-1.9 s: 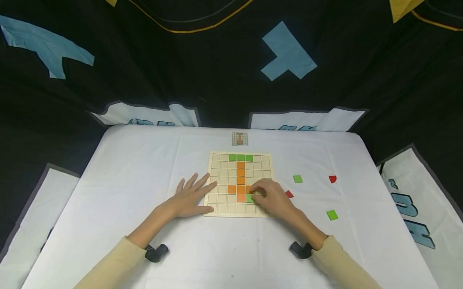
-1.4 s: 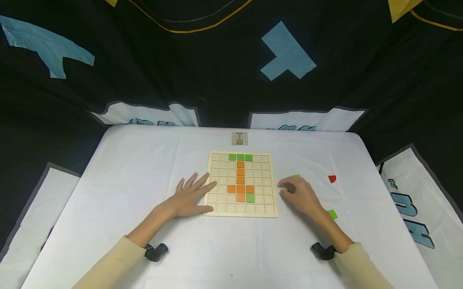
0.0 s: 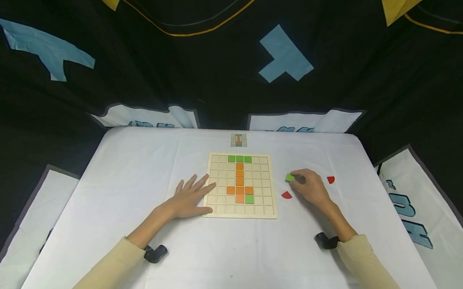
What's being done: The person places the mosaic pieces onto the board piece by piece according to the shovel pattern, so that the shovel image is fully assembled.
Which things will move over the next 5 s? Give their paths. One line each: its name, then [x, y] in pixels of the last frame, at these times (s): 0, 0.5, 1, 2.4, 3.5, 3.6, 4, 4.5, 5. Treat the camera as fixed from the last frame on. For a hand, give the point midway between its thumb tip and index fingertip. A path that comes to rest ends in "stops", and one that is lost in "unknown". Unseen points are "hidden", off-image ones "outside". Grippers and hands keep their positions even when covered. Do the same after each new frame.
green square tile: [290, 177] [269, 179] [250, 187] [231, 197] stops
right hand: [285, 177] [264, 180] [245, 187] [226, 197] [231, 196] [236, 193] [263, 188] [290, 189] [310, 192]

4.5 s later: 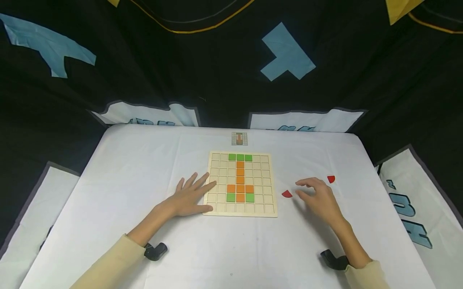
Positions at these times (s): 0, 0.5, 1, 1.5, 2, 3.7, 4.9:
green square tile: [330, 214] [330, 214] [330, 214] [330, 214] [327, 211] [245, 207] [243, 207]
right hand: [290, 188] [310, 192] [322, 205] [323, 211] [320, 211] [240, 206] [237, 208]

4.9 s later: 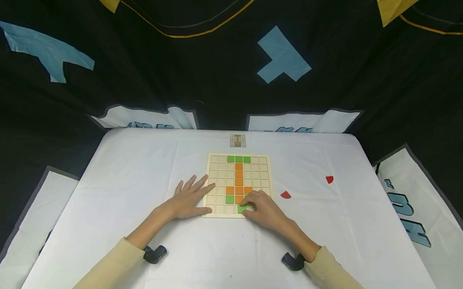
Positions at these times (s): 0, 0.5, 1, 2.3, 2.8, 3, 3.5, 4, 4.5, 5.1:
red quarter-circle tile: [286, 195] [286, 195] [286, 195] [286, 195] [285, 195] [281, 193] [257, 204] [251, 207] [248, 209] [248, 209]
right hand: [236, 209] [238, 210] [236, 210] [275, 192] [278, 195] [273, 195] [249, 204] [244, 207] stops

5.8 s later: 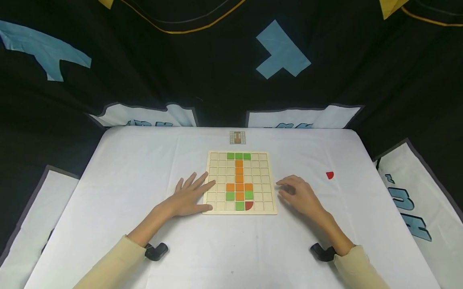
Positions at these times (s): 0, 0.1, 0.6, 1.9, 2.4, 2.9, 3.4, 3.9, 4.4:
red quarter-circle tile: [330, 175] [330, 175] [330, 175] [291, 178] [261, 184] [240, 194] [236, 200] [236, 202] [231, 204]
right hand: [272, 188] [283, 184] [323, 172] [282, 178] [252, 186] [232, 195] [228, 201] [232, 202] [229, 204]

